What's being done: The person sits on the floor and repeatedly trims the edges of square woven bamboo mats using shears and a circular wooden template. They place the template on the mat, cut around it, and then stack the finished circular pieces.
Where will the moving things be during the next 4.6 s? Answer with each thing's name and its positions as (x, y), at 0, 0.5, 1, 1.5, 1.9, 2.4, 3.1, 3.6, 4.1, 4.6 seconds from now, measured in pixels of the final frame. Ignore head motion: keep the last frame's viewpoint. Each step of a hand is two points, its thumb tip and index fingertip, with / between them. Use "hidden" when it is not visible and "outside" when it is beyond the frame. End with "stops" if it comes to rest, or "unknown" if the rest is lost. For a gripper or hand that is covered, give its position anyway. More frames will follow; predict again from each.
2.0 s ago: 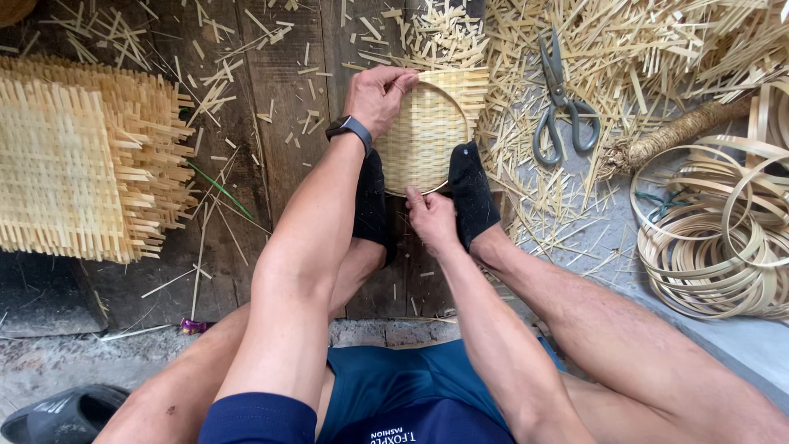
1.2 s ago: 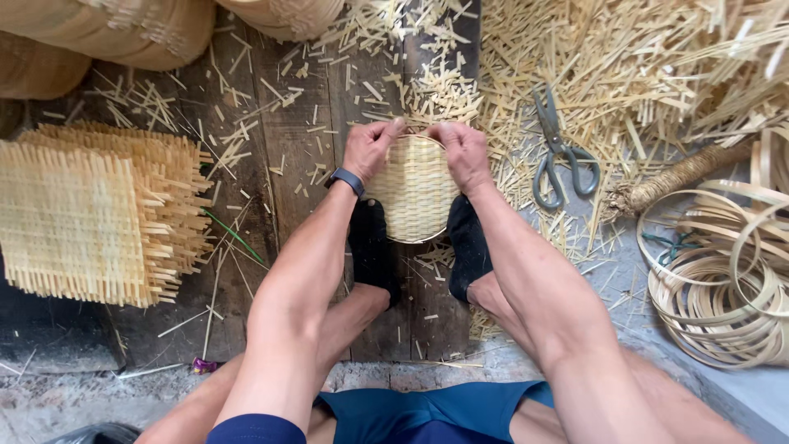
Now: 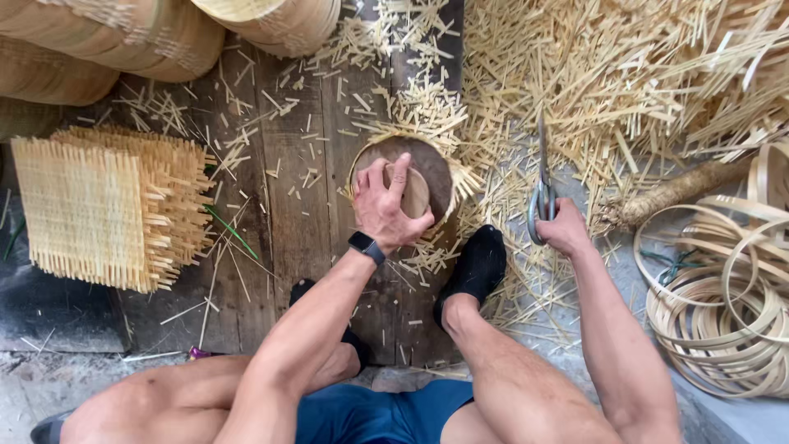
large metal shears: (542, 187) (516, 186) (501, 209) (491, 193) (497, 180) (500, 181) (479, 176) stops
round wooden template: (403, 184) (409, 186) (409, 186) (417, 178) (422, 182) (421, 185) (417, 195) (414, 190) (413, 192) (408, 187)
woven bamboo mat: (461, 183) (437, 235) (437, 235) (453, 221) (443, 234) (417, 138) (365, 195) (360, 172) (384, 141) (430, 140)
bamboo hoop: (402, 184) (409, 186) (409, 186) (417, 178) (422, 182) (421, 185) (417, 195) (414, 190) (413, 192) (408, 187)
left hand: (427, 215)/(406, 157) (428, 223)/(403, 162) (432, 211)/(396, 158) (442, 199)/(395, 153) (438, 210)/(416, 150) (435, 220)/(420, 152) (417, 231)/(439, 168) (431, 220)/(421, 155) (415, 229)/(434, 165) (426, 222)/(419, 159)
right hand: (534, 222)/(546, 212) (484, 205)/(486, 211) (481, 224)/(506, 231) (514, 204)/(525, 203) (512, 187)/(531, 187) (515, 189)/(529, 185) (497, 190)/(513, 178) (493, 191)/(509, 173) (505, 187)/(518, 182) (506, 179)/(515, 176)

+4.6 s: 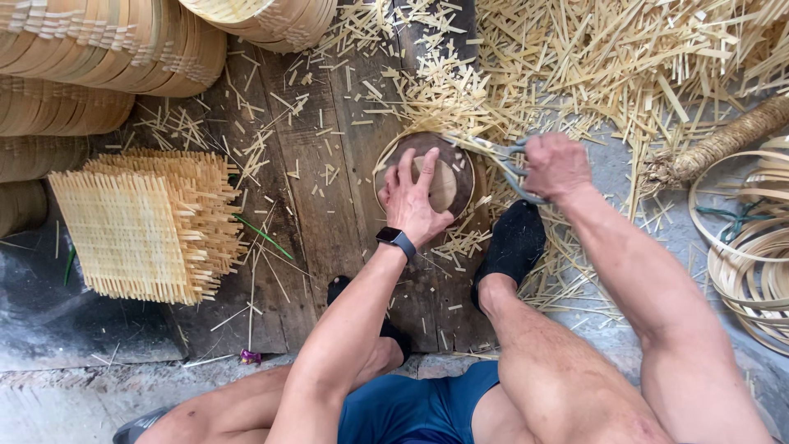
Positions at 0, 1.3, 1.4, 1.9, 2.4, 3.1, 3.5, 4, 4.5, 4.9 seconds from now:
large metal shears: (502, 152) (501, 151) (503, 154) (507, 158) (584, 123) (576, 121) stops
round wooden template: (427, 180) (433, 185) (432, 187) (434, 181) (440, 183) (448, 182) (442, 187) (437, 182) stops
bamboo hoop: (427, 180) (433, 185) (432, 187) (434, 181) (440, 183) (447, 182) (442, 186) (437, 182) stops
left hand: (450, 214)/(434, 150) (419, 230)/(465, 197) (419, 230)/(464, 199) (446, 225)/(465, 176) (432, 146)/(413, 121) (446, 124)/(441, 121) (399, 183)/(394, 173) (404, 203)/(409, 196) (413, 222)/(414, 214) (404, 210)/(405, 187)
right hand: (531, 157)/(541, 152) (510, 172)/(540, 145) (516, 168)/(536, 150) (525, 179)/(549, 155) (571, 166)/(615, 135) (483, 168)/(491, 173) (487, 191)/(490, 189) (488, 196)/(486, 196) (478, 194)/(483, 196) (474, 195)/(497, 166)

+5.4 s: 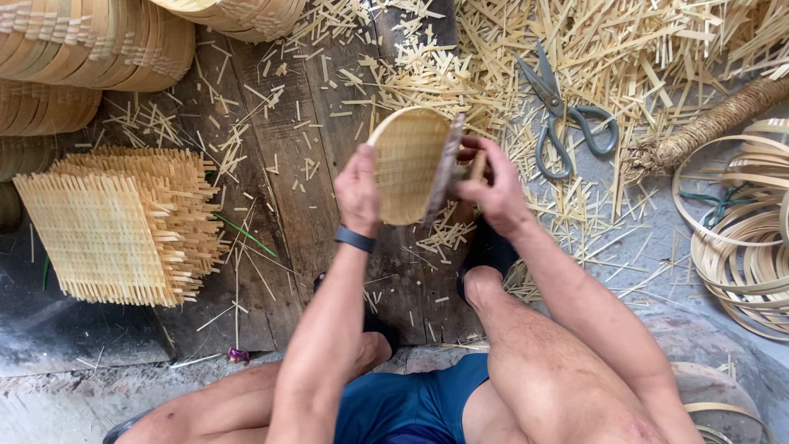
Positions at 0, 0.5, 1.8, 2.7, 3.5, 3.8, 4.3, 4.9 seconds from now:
round wooden template: (449, 169) (575, 154) (571, 157) (417, 166) (420, 163) (420, 163) hidden hidden
woven bamboo mat: (408, 165) (382, 156) outside outside stops
bamboo hoop: (408, 165) (383, 159) outside outside hidden hidden hidden hidden
woven bamboo mat: (91, 237) (91, 237) (91, 237) (91, 237) (90, 241) (135, 196) (399, 171) (409, 160)
left hand: (362, 151)/(376, 147) (429, 193)/(408, 162) outside (369, 159)/(370, 146) (141, 230)/(135, 232) (190, 208)/(194, 211) (406, 220)/(387, 194) (365, 180)/(356, 173)
right hand: (459, 189)/(469, 139) (546, 165)/(591, 127) (545, 164)/(592, 127) (448, 158)/(443, 148) (469, 187)/(468, 189) (468, 184)/(466, 188) (460, 174)/(469, 166) (465, 169)/(475, 157)

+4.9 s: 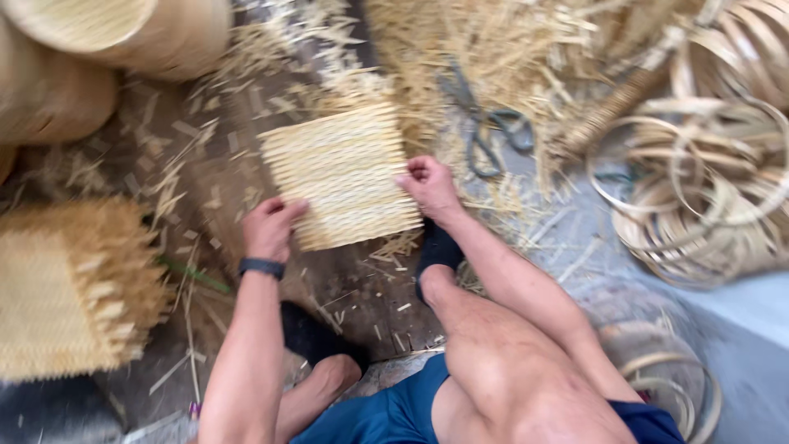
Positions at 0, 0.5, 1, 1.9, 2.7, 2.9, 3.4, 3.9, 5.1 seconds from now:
bamboo hoop: (725, 160) (760, 172) (486, 277) (367, 252) (327, 220) (330, 210) (351, 189) (357, 185) (353, 190)
left hand: (304, 204)/(295, 198) (262, 197)/(228, 190) (389, 211)/(402, 164) (267, 194)/(308, 217) (243, 186)/(259, 209) (254, 182)/(271, 202) (308, 193)/(302, 185) (312, 187)/(301, 184) (315, 158)/(302, 141)
right hand: (398, 177)/(406, 165) (677, 194)/(686, 198) (552, 200)/(540, 177) (434, 155)/(437, 193) (401, 192)/(394, 172) (401, 181)/(396, 164) (403, 165)/(405, 158) (409, 161)/(413, 152) (394, 168)/(410, 184)

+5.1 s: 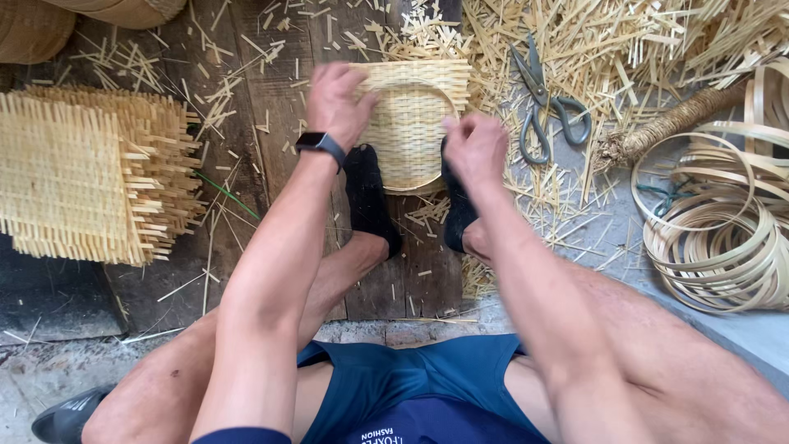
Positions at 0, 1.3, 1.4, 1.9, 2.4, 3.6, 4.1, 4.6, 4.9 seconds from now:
large metal shears: (544, 101) (544, 101) (544, 101) (544, 101) (544, 101) (543, 129) (496, 157) (484, 148) (476, 131)
woven bamboo mat: (407, 126) (405, 118) (405, 120) (407, 117) (402, 112) (467, 141) (457, 164) (465, 171) (453, 187)
bamboo hoop: (407, 136) (405, 124) (405, 126) (406, 123) (401, 114) (411, 140) (406, 144) (416, 144) (420, 142)
left hand: (373, 99)/(365, 79) (403, 62)/(394, 80) (404, 60)/(395, 78) (391, 57)/(379, 99) (407, 87)/(385, 81) (435, 170)/(423, 105) (428, 179)/(408, 119) (443, 175)/(413, 116) (438, 178)/(427, 112)
right hand: (446, 127)/(457, 147) (418, 58)/(421, 75) (414, 55)/(421, 78) (419, 49)/(428, 83) (556, 22)/(562, 43) (522, 147)/(527, 159) (476, 179)/(492, 188) (506, 160)/(518, 153) (496, 152)/(516, 136)

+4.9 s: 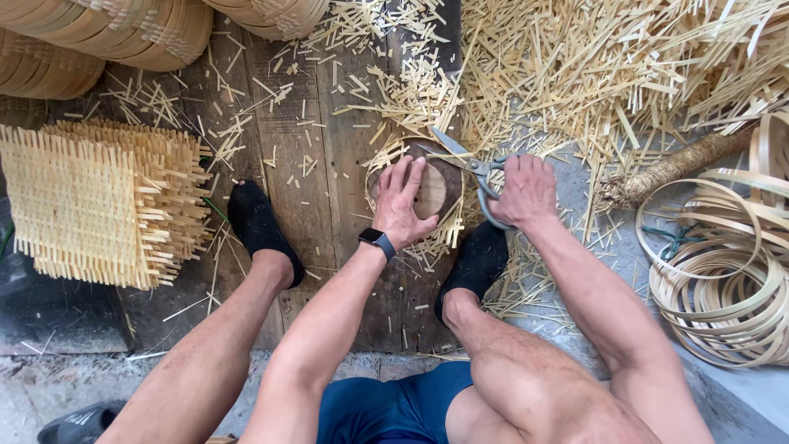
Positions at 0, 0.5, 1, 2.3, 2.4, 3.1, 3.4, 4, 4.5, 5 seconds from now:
large metal shears: (478, 169) (479, 166) (480, 170) (473, 168) (477, 166) (477, 167) (485, 169) (472, 165) (549, 133) (552, 128)
woven bamboo mat: (444, 232) (425, 240) (373, 169) (360, 169) (361, 156) (398, 137) hidden hidden hidden hidden
left hand: (433, 218)/(422, 157) (415, 227)/(434, 168) (423, 216)/(408, 156) (414, 226)/(415, 162) (414, 226)/(411, 163) (429, 217)/(413, 156) (441, 208)/(404, 151) (426, 230)/(443, 177) (433, 200)/(428, 150) (440, 149)/(432, 143)
right hand: (498, 190)/(519, 176) (501, 177)/(516, 172) (503, 181)/(517, 175) (502, 175)/(512, 168) (505, 174)/(517, 169) (491, 188)/(513, 169) (502, 176)/(519, 171) (489, 189)/(512, 164) (541, 170)/(571, 158) (457, 187)/(461, 187)

